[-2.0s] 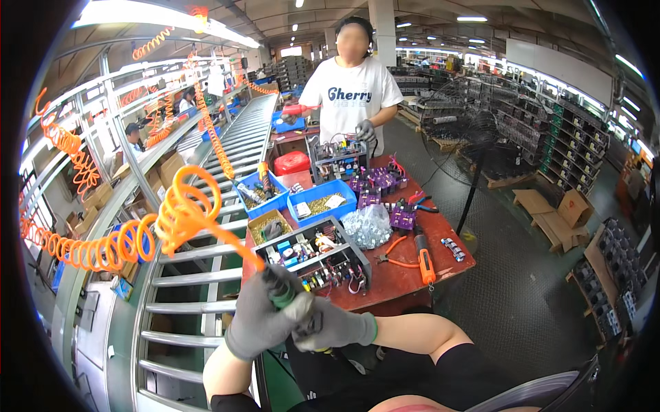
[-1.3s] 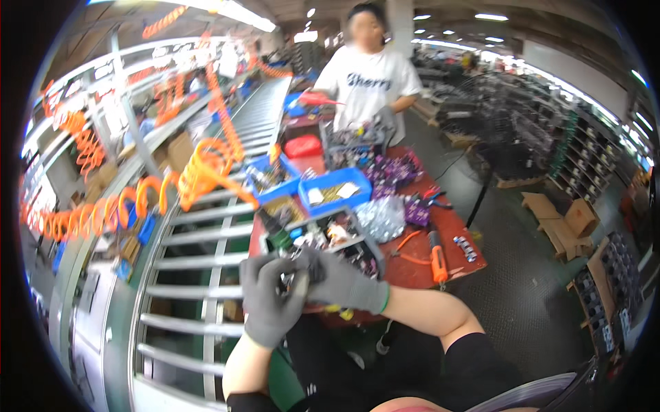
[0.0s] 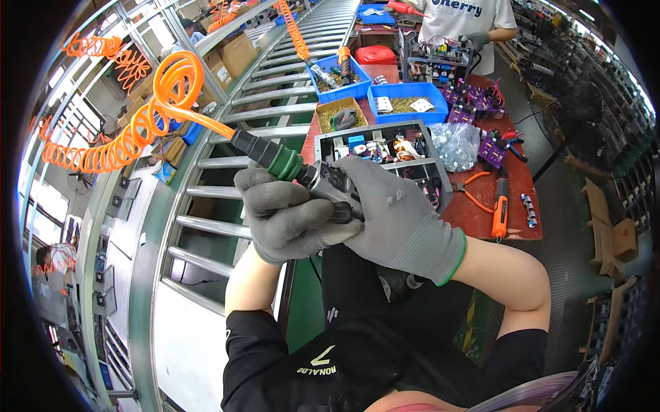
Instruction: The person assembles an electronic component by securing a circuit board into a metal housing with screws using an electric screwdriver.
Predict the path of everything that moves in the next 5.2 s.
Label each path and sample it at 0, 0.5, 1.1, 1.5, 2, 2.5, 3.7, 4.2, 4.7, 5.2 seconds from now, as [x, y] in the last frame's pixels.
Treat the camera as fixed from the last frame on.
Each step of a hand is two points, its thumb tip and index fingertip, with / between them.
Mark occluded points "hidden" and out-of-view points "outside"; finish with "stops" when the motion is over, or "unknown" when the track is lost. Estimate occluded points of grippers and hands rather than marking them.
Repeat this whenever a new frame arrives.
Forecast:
pneumatic screwdriver with green and yellow bands: [332, 190] [345, 153] [358, 63] [347, 74] [346, 78] [344, 80] [333, 86] [337, 83] [332, 74] [322, 71]
left hand: [358, 232]/[328, 215] [313, 135]/[307, 97] [327, 130]/[323, 125] [343, 166]/[336, 168] [342, 167]/[335, 169] [342, 166]/[335, 168] [345, 164]/[335, 164] [346, 162]/[337, 164] [314, 88]/[307, 69] [339, 76]/[317, 82]
right hand: [335, 217]/[342, 173] [339, 188]/[341, 135] [337, 70]/[332, 53] [327, 83]/[324, 67] [328, 88]/[328, 75] [325, 87]/[327, 77] [314, 93]/[315, 75] [320, 89]/[319, 77] [311, 90]/[317, 75] [308, 89]/[310, 74]

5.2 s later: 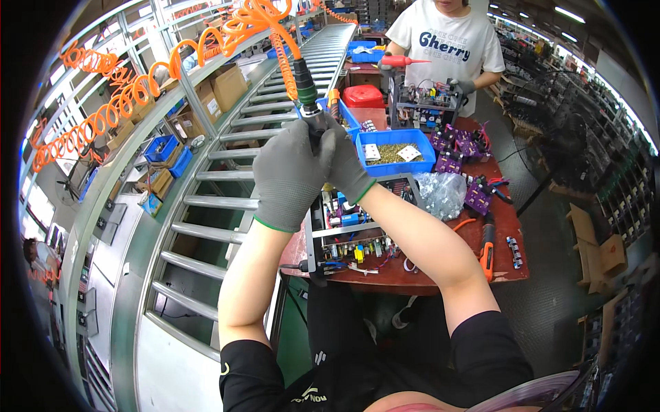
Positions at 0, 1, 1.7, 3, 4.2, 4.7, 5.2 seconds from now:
pneumatic screwdriver with green and yellow bands: [315, 126] [322, 129] [327, 132] [326, 136] stops
left hand: [332, 135]/[310, 139] [322, 223]/[319, 220] [335, 227]/[333, 219] [340, 246]/[339, 226] [332, 241]/[334, 230] stops

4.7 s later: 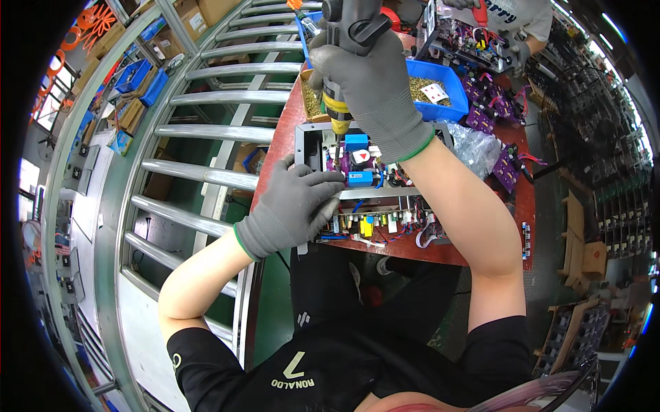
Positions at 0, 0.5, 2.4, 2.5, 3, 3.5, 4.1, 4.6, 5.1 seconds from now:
pneumatic screwdriver with green and yellow bands: [349, 49] [346, 53] [342, 51] [340, 52] [340, 50] [353, 42] [342, 51] [363, 15] [297, 250]
left hand: [334, 203]/[341, 188] [335, 202]/[339, 187] [337, 203]/[340, 188] [336, 203]/[339, 189] [335, 201]/[339, 186] [336, 202]/[340, 188] [337, 202]/[339, 189] [333, 187]/[335, 168] [324, 175]/[335, 153]
right hand: [308, 58]/[315, 33] [308, 64]/[316, 41] [307, 68]/[311, 48] [305, 68]/[307, 51] [301, 66]/[310, 44] [314, 52]/[322, 30] [306, 71]/[311, 40] [307, 37]/[308, 7] [261, 286]/[251, 249]

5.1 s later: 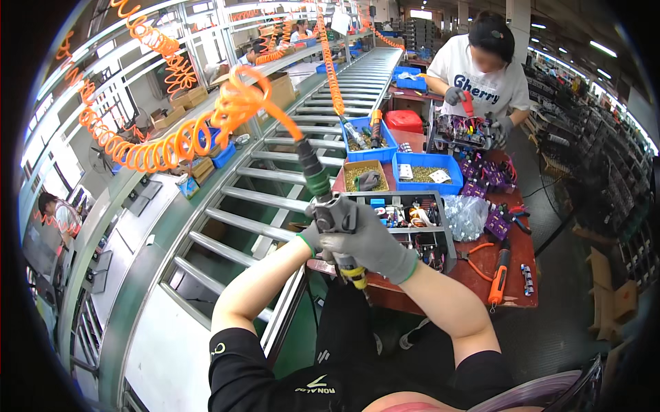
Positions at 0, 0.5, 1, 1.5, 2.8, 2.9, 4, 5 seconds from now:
pneumatic screwdriver with green and yellow bands: [336, 225] [296, 278] [295, 299] [301, 305] hidden hidden [299, 304] [299, 304]
metal housing with circuit boards: [402, 229] [402, 229] [402, 229] [402, 229] [390, 229] [390, 228] [382, 237] [378, 238]
left hand: [354, 229]/[362, 216] [265, 299]/[256, 286] [281, 334]/[264, 319] [293, 332]/[285, 316] [334, 250]/[338, 236] [331, 241]/[339, 231] [315, 207]/[323, 202] [308, 206]/[309, 198]
right hand: [314, 241]/[313, 223] [288, 284]/[289, 273] [288, 308]/[287, 293] [297, 314]/[295, 293] [452, 250]/[455, 241] [454, 241]/[457, 235] [448, 239]/[451, 216] [428, 239]/[428, 224]

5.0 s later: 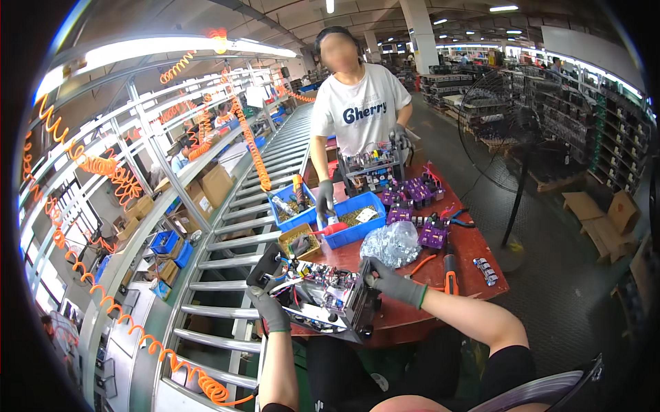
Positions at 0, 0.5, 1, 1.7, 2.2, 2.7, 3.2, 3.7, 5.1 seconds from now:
metal housing with circuit boards: [317, 294] [302, 282] [295, 286] [301, 284] stops
left hand: [250, 284]/[253, 276] [244, 261]/[253, 254] [249, 257]/[260, 254] [248, 272]/[254, 273] [279, 289]/[281, 282] [287, 285]/[288, 274] [292, 279]/[291, 273] [293, 278]/[286, 285] [297, 275]/[294, 274]
right hand: [363, 279]/[361, 264] [341, 297]/[345, 286] [333, 309]/[334, 298] [343, 254]/[338, 244] [332, 270]/[318, 259] [326, 272]/[311, 257] [325, 272]/[312, 260] [353, 196]/[339, 220] [357, 211]/[340, 233]

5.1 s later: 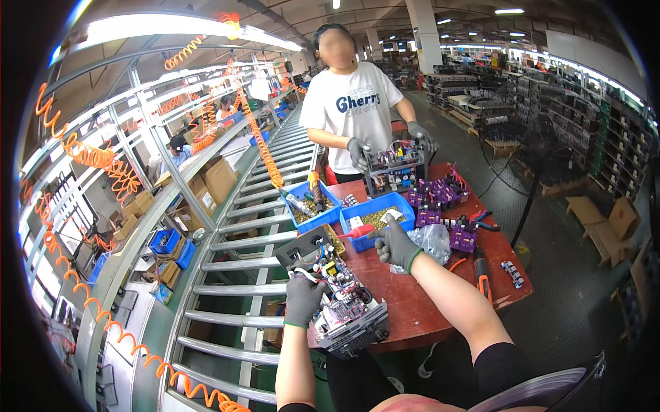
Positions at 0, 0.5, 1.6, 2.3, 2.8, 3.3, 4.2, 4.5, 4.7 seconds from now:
blue and black handled pliers: [484, 221] [484, 221] [484, 221] [487, 218] [493, 196] [488, 209] [487, 225] hidden hidden
left hand: [324, 282]/[320, 281] [322, 283]/[317, 282] [309, 277]/[304, 276] [302, 289]/[299, 288] [305, 285]/[302, 283] [316, 286]/[313, 283] stops
right hand: [388, 213]/[369, 237] [391, 217]/[374, 239] [471, 285]/[465, 287] [480, 227]/[486, 229] [501, 186]/[495, 194] [492, 197]/[487, 206] [481, 217]/[483, 226] [477, 227]/[483, 232] [478, 232]/[485, 231]

